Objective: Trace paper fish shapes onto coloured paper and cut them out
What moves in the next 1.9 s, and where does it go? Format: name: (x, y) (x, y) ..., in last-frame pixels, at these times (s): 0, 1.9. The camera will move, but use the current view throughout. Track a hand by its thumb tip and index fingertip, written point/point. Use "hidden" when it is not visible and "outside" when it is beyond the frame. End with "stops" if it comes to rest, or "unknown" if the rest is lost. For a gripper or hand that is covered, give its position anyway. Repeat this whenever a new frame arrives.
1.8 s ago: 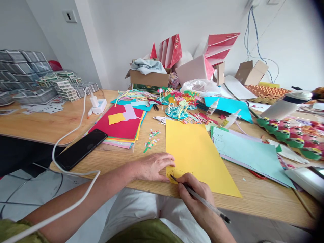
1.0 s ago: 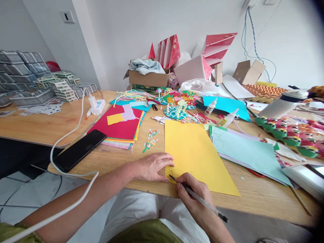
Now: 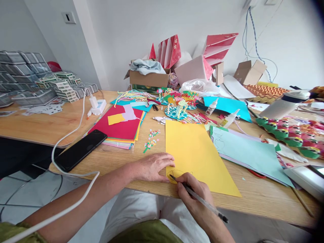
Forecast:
left hand: (169, 183)/(175, 168) (153, 106)/(152, 111)

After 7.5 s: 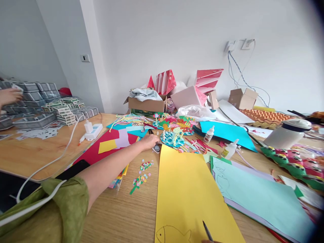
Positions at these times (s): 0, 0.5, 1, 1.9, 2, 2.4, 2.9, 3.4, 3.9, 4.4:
white paper fish template: (156, 148) (156, 147) (166, 164) outside outside outside outside outside outside outside
left hand: (159, 146)/(160, 142) (158, 143)/(159, 140) (174, 152)/(178, 154) outside outside outside/(196, 234) outside/(194, 240) outside/(190, 238) (192, 241)/outside outside

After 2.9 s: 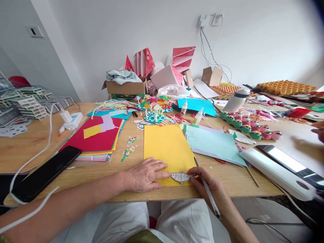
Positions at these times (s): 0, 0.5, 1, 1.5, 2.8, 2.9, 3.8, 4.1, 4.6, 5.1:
clear pen with black tip: (207, 189) (202, 185) (203, 185) (227, 190) (201, 200) (200, 200) (217, 193) (196, 188) stops
left hand: (161, 187)/(171, 176) (160, 181)/(169, 175) (168, 174)/(176, 181) (170, 179)/(179, 183) (169, 181)/(179, 181) (169, 180)/(178, 181) (168, 179)/(178, 182) (169, 181)/(180, 181) (146, 151)/(151, 145) (145, 144)/(146, 138)
right hand: (193, 178)/(189, 175) (191, 175)/(186, 174) (193, 177)/(187, 174) (207, 175)/(203, 171) (190, 182)/(182, 182) (190, 183)/(183, 183) (203, 176)/(197, 175) (186, 178)/(180, 177) stops

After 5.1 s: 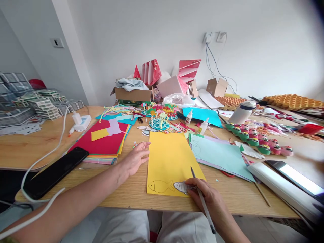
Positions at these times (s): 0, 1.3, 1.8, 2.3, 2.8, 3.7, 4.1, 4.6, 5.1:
clear pen with black tip: (202, 200) (198, 200) (199, 200) (201, 201) (229, 203) (208, 192) (207, 192) (203, 192) (201, 200)
left hand: (151, 150)/(152, 145) (155, 164)/(161, 165) (173, 182)/(176, 190) (177, 186)/(179, 194) (180, 190)/(181, 191) (179, 191)/(180, 192) (179, 191)/(180, 192) (178, 190)/(178, 192) (176, 187)/(175, 190)
right hand: (190, 188)/(186, 186) (187, 189)/(183, 187) (187, 190)/(182, 186) (188, 188)/(185, 185) (199, 194)/(195, 198) (189, 195)/(187, 196) (188, 196)/(186, 197) (184, 194)/(183, 195) (179, 192)/(178, 196)

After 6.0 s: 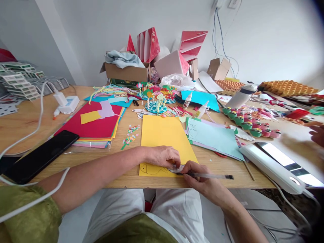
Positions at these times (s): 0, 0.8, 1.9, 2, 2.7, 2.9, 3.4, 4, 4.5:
clear pen with black tip: (206, 175) (210, 177) (207, 173) (207, 173) (197, 161) (190, 159) (187, 159) stops
left hand: (174, 170)/(177, 172) (173, 168)/(178, 170) (177, 190)/(184, 176) (177, 189)/(183, 175) (176, 186)/(181, 175) (177, 185)/(181, 176) stops
right hand: (184, 175)/(184, 178) (188, 164)/(187, 164) (186, 162)/(185, 164) (186, 162)/(185, 164) (177, 164)/(180, 169) (174, 165)/(175, 168) (175, 167)/(172, 170) (174, 167)/(172, 169) (174, 165)/(173, 166)

